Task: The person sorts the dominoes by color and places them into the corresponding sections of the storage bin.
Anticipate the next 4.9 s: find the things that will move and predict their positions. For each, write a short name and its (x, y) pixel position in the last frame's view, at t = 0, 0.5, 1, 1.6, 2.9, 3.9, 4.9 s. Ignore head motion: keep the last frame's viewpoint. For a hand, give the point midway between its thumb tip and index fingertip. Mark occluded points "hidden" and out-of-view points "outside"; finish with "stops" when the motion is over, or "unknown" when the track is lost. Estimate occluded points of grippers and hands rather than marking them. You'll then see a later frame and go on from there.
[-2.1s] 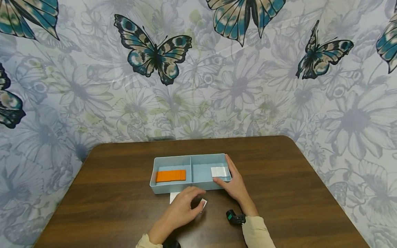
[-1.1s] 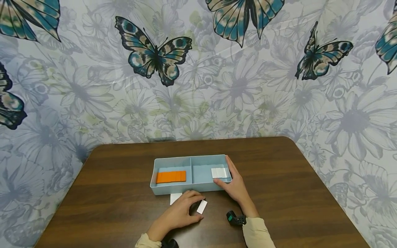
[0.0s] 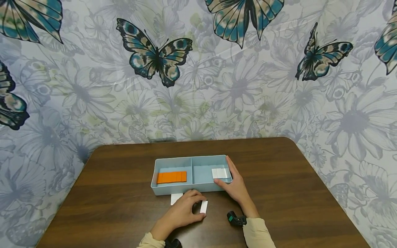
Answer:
white domino: (203, 207) (203, 207) (205, 205) (205, 196) (203, 176) (206, 172) (209, 171)
left hand: (205, 210) (205, 211) (207, 207) (208, 199) (205, 179) (207, 174) (211, 173)

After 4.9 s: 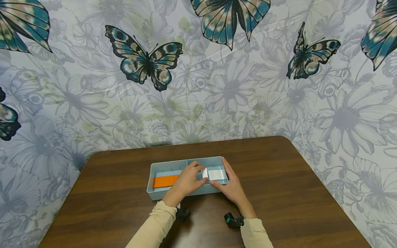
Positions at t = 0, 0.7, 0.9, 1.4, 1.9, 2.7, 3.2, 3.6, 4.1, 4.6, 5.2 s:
left hand: (206, 175) (206, 176) (207, 175) (206, 177) (205, 180) (206, 179) (209, 176) (208, 170) (206, 168) (200, 170) (192, 179)

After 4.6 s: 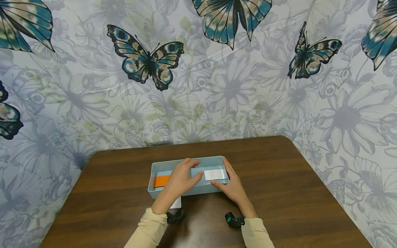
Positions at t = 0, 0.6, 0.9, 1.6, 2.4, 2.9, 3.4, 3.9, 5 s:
white domino: (176, 206) (176, 206) (176, 206) (176, 206) (176, 206) (175, 205) (173, 208) (168, 208) (171, 210)
left hand: (201, 169) (193, 178) (190, 184) (177, 202) (172, 208) (176, 207) (171, 209) (166, 212) (169, 212)

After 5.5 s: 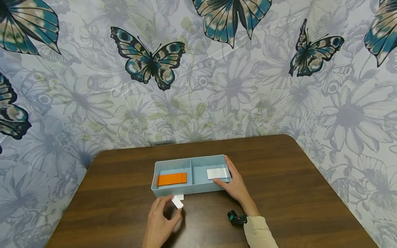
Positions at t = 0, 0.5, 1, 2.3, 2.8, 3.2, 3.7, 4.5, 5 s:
white domino: (177, 203) (181, 193) (185, 184) (196, 170) (202, 169) (204, 170) (204, 171) stops
left hand: (176, 206) (180, 197) (184, 187) (197, 173) (202, 171) (205, 172) (205, 172) (202, 177) (203, 178)

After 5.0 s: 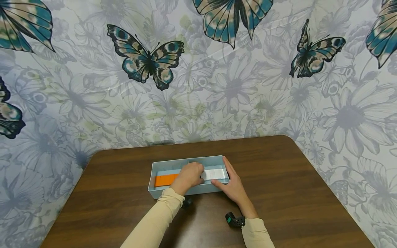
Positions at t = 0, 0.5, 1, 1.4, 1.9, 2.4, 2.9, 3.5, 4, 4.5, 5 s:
white domino: (177, 200) (177, 200) (177, 200) (177, 200) (177, 200) (177, 200) (177, 200) (177, 200) (174, 202) (172, 204) (169, 205)
left hand: (202, 179) (203, 178) (205, 169) (202, 168) (196, 178) (188, 186) (177, 198) (173, 202) (174, 204) (172, 206) (168, 206)

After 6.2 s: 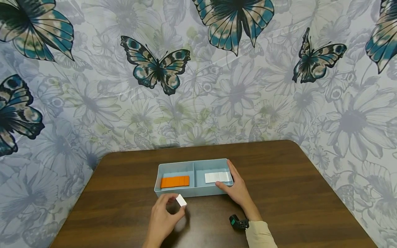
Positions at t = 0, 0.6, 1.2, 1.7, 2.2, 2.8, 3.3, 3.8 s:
white domino: (181, 200) (188, 185) (196, 177) (200, 173) (201, 171) (207, 174) (207, 174) (204, 177)
left hand: (180, 205) (187, 188) (195, 180) (200, 175) (201, 172) (206, 176) (205, 178) (203, 181)

